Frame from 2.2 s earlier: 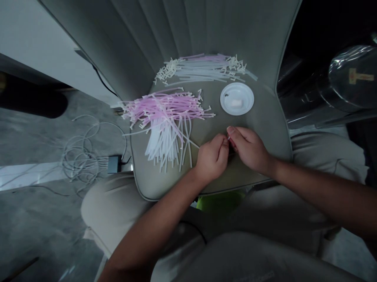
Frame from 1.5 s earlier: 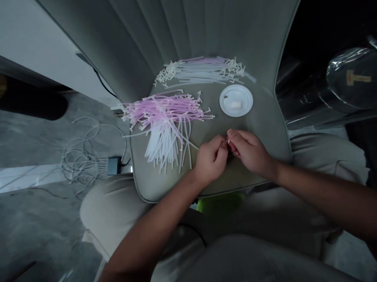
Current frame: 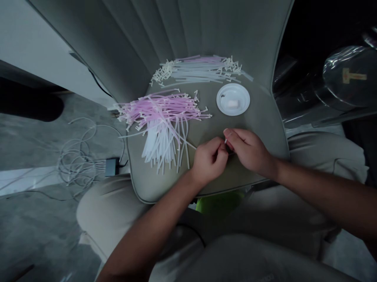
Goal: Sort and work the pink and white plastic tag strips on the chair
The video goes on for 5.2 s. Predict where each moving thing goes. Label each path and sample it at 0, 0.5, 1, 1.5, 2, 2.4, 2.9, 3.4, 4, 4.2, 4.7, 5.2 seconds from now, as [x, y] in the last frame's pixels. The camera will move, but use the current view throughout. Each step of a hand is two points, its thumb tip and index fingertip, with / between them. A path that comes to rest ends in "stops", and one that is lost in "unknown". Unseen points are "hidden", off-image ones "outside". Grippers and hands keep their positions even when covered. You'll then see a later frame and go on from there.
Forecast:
white plastic strip with T-shaped tip: [226, 141] [226, 141] [226, 141] [226, 140] [226, 140] [225, 140] [237, 144] [255, 149] [275, 197] [279, 172] [253, 142] [245, 139]
short pale pink plastic tube: hidden hidden hidden hidden hidden hidden hidden [224, 136] [201, 140] [169, 134] [209, 148] [216, 135]
left hand: [224, 146]/[222, 156] [223, 146]/[224, 156] [223, 146]/[223, 155] [223, 145]/[224, 154] [222, 144]/[224, 153] [223, 144]/[223, 153] [224, 141]/[224, 149] [239, 154]/[240, 144] unknown
right hand: [223, 130]/[232, 148] [223, 129]/[233, 147] [222, 130]/[233, 147] [224, 128]/[234, 147] [224, 128]/[233, 147] [224, 130]/[231, 147] [223, 128]/[229, 144] [260, 130]/[261, 160] unknown

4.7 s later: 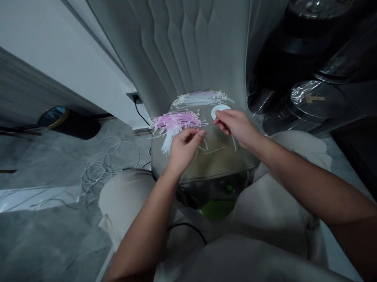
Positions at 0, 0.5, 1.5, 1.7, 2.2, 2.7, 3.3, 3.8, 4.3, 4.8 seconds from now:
white plastic strip with T-shaped tip: [232, 135] [230, 137] [229, 136] [229, 136] [229, 136] [223, 134] [221, 133] [226, 136] [233, 140] [216, 149]
short pale pink plastic tube: [216, 150] [216, 150] [216, 150] [216, 150] [216, 150] [216, 150] [216, 150] [216, 150] [212, 138] [206, 143]
left hand: [204, 132]/[203, 137] [201, 140]/[200, 132] [230, 239]/[230, 223] [232, 232]/[233, 221] [220, 215]/[223, 206] [212, 146]/[209, 141] [211, 153]/[211, 154] [214, 155]/[212, 152] [205, 144]/[210, 148] [205, 144]/[205, 142]
right hand: [213, 112]/[216, 125] [226, 118]/[223, 122] [284, 176]/[296, 160] [285, 155]/[297, 140] [261, 116]/[269, 104] [221, 132]/[225, 128] [221, 132]/[220, 133] [224, 136]/[224, 135] [228, 135]/[222, 131] [210, 147]/[210, 146]

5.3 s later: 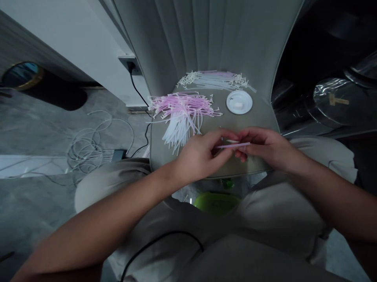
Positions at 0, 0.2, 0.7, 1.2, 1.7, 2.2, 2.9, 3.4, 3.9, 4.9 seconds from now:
white plastic strip with T-shaped tip: [239, 146] [241, 144] [248, 140] [248, 142] [251, 145] [255, 148] [253, 154] [255, 134] [261, 148] [263, 160]
short pale pink plastic tube: [233, 146] [235, 147] [229, 128] [230, 128] [236, 149] [242, 138] [231, 128] [222, 128] [224, 133] [244, 150]
left hand: [230, 149]/[235, 140] [230, 147]/[235, 141] [237, 135]/[233, 138] [240, 133]/[231, 144] [245, 154]/[241, 161] [243, 143]/[238, 155] [244, 135]/[246, 132] [218, 121]/[224, 124] [221, 140]/[226, 132] [244, 151]/[250, 147]
right hand: [235, 148]/[233, 145] [235, 147]/[235, 147] [245, 139]/[244, 136] [243, 139]/[242, 137] [234, 147]/[247, 161] [246, 131]/[253, 147] [243, 130]/[247, 147] [245, 112]/[247, 128] [258, 123]/[256, 134] [255, 138]/[250, 144]

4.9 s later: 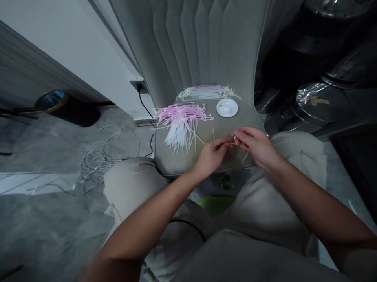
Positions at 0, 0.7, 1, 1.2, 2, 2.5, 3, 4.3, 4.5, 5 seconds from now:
white plastic strip with T-shaped tip: [244, 149] [243, 155] [242, 153] [246, 148] [239, 151] [236, 151] [237, 154] hidden hidden hidden
short pale pink plastic tube: [230, 143] [229, 149] [229, 149] [222, 144] [228, 148] [223, 144] [221, 144] [207, 152] [207, 153] hidden
left hand: [229, 143]/[235, 141] [231, 150]/[235, 148] [230, 149]/[235, 147] [226, 144]/[228, 141] [235, 149]/[236, 150] [228, 144]/[229, 145] [228, 144]/[229, 150] [210, 149]/[214, 153] stops
right hand: [234, 131]/[232, 137] [233, 135]/[231, 141] [234, 135]/[231, 140] [239, 129]/[239, 133] [230, 137]/[231, 142] [230, 138]/[230, 138] [226, 144]/[227, 140] [290, 165]/[292, 175] [330, 174]/[334, 184] outside

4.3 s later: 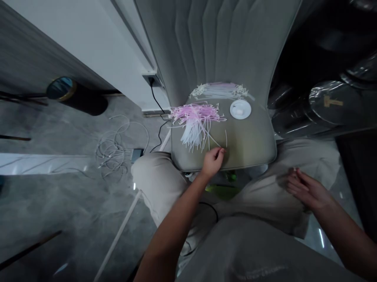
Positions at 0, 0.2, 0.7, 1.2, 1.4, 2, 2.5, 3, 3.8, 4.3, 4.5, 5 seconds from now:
white plastic strip with T-shaped tip: hidden hidden hidden hidden hidden [339, 206] [259, 125] [239, 106] [239, 124] [238, 127] [237, 126] [235, 122]
short pale pink plastic tube: [220, 151] [220, 152] hidden hidden hidden hidden hidden hidden [230, 121] hidden hidden hidden
left hand: [223, 149]/[225, 152] [224, 150]/[226, 153] [223, 149]/[224, 154] [226, 151]/[222, 148] [225, 151]/[223, 152] [222, 150]/[222, 156] [231, 134]/[229, 144] [230, 120]/[231, 124] [230, 122]/[232, 124] [232, 125]/[233, 126] [232, 126]/[233, 128] [230, 126]/[232, 131]
right hand: [295, 169]/[296, 177] [329, 180]/[330, 188] outside unknown

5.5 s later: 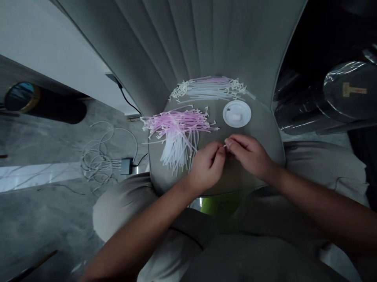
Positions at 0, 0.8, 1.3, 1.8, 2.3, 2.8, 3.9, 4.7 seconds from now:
white plastic strip with T-shaped tip: [226, 145] [237, 156] [235, 153] [237, 154] [238, 157] [238, 157] [227, 148] [227, 149]
left hand: [222, 149]/[225, 158] [225, 145]/[228, 149] [229, 155]/[231, 155] [226, 149]/[230, 143] [232, 158]/[231, 134] [230, 152]/[231, 157] [222, 151]/[221, 165] [224, 152]/[221, 166]
right hand: [225, 140]/[230, 154] [227, 135]/[234, 150] [226, 136]/[228, 147] [226, 138]/[228, 150] [224, 142]/[228, 154] [231, 130]/[233, 145] [224, 140]/[230, 155] [224, 142]/[231, 157]

